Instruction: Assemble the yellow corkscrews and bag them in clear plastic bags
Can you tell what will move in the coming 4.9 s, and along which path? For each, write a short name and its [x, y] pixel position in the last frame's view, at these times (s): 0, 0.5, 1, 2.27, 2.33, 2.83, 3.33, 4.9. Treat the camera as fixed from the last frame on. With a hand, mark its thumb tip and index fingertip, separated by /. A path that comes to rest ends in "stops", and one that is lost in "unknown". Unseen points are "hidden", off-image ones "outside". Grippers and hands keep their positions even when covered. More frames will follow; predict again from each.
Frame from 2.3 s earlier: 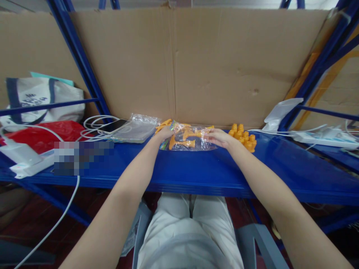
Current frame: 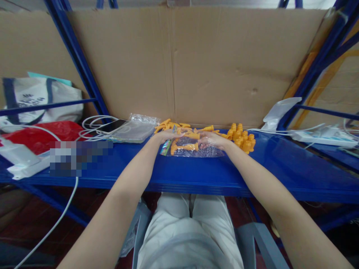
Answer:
yellow corkscrew: [186, 147] [181, 147] [177, 148] [177, 148] [178, 148] [178, 148] [178, 148] [180, 147]
yellow corkscrew: [190, 135] [186, 137] [182, 139] [184, 140] stops
yellow corkscrew: hidden [209, 135] [209, 137] [215, 125] [216, 125] [219, 122] [221, 123] [216, 125]
right hand: [195, 143]/[198, 141] [215, 129]/[211, 130] [208, 139]/[199, 136] [207, 127]/[210, 124] [208, 126]/[211, 123] [212, 123]/[215, 120] [214, 124]/[218, 119] [218, 131]/[217, 130]

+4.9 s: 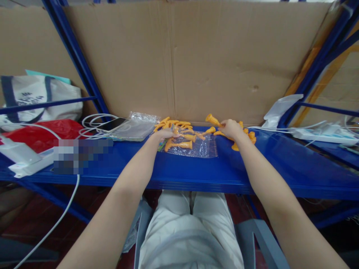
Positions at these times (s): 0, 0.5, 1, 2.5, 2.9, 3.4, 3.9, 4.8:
clear plastic bag with colorful header: [190, 146] [191, 146] [192, 143] [195, 139] [195, 139] [196, 141] [196, 144] [195, 145]
yellow corkscrew: [217, 123] [219, 137] [207, 133] [198, 131] [198, 133] [198, 135] [195, 136] [192, 137]
left hand: [182, 138]/[178, 136] [181, 136]/[178, 139] [180, 132]/[175, 130] [187, 128]/[187, 133] [187, 128]/[186, 133] [185, 125]/[185, 131] [185, 127]/[186, 131] [179, 125]/[180, 129]
right hand: [219, 129]/[217, 128] [227, 133]/[222, 132] [216, 137]/[214, 137] [206, 129]/[203, 128] [206, 134]/[204, 131] [208, 134]/[202, 136] [205, 136]/[199, 135] [199, 136]/[202, 139]

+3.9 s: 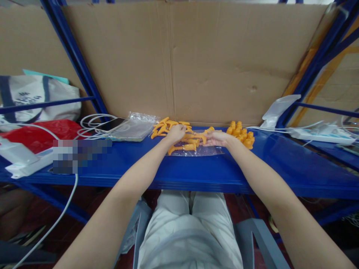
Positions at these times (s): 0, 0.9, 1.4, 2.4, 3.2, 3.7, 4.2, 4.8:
yellow corkscrew: hidden hidden hidden hidden hidden hidden [218, 134] [221, 122]
left hand: [185, 127]/[185, 131] [178, 125]/[179, 129] [171, 126]/[172, 128] [191, 134]/[193, 135] stops
right hand: [204, 136]/[198, 135] [198, 136]/[201, 139] [199, 137]/[201, 139] [202, 137]/[202, 138] [216, 136]/[210, 133] [216, 135]/[213, 133] [217, 136]/[217, 133] [222, 126]/[220, 116]

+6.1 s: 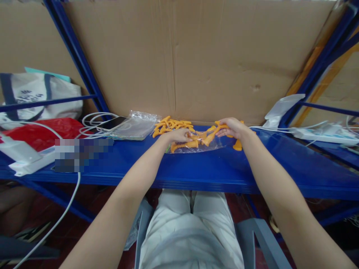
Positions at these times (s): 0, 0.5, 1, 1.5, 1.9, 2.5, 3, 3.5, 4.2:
yellow corkscrew: [213, 134] [213, 135] [212, 135] [207, 139] [205, 141] [203, 146] [201, 146] [196, 145] [194, 145]
left hand: [190, 141]/[190, 138] [192, 141]/[190, 138] [188, 131]/[189, 134] [191, 129]/[190, 133] [190, 130]/[190, 134] [189, 129]/[189, 133] [180, 135]/[176, 141] [180, 135]/[177, 142] [191, 133]/[188, 138]
right hand: [217, 124]/[215, 122] [221, 127]/[218, 126] [218, 133]/[215, 130] [209, 137]/[210, 135] [209, 139]/[209, 138] [202, 145]/[205, 146] [201, 144]/[206, 144] [203, 145]/[202, 140] [207, 149]/[199, 142]

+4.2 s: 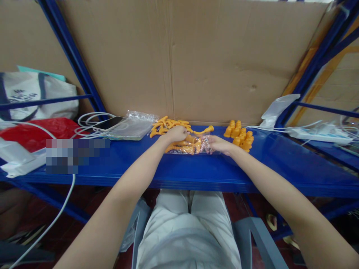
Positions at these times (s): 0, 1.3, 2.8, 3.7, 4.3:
yellow corkscrew: [206, 131] hidden [205, 139] [199, 141] [199, 141]
left hand: [189, 133]/[186, 138] [188, 134]/[186, 138] [177, 127]/[177, 131] [188, 123]/[178, 129] [186, 128]/[183, 128]

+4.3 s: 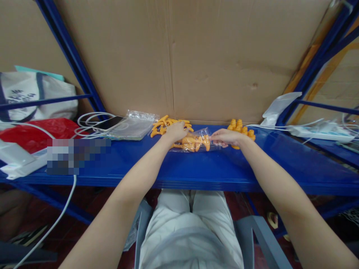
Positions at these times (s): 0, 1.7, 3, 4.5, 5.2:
clear plastic bag with colorful header: [194, 140] [189, 141] [191, 141] [195, 148] [197, 150]
right hand: [204, 138]/[212, 140] [200, 145]/[203, 145] [201, 137]/[204, 142] [206, 136]/[210, 135] [206, 134]/[209, 132]

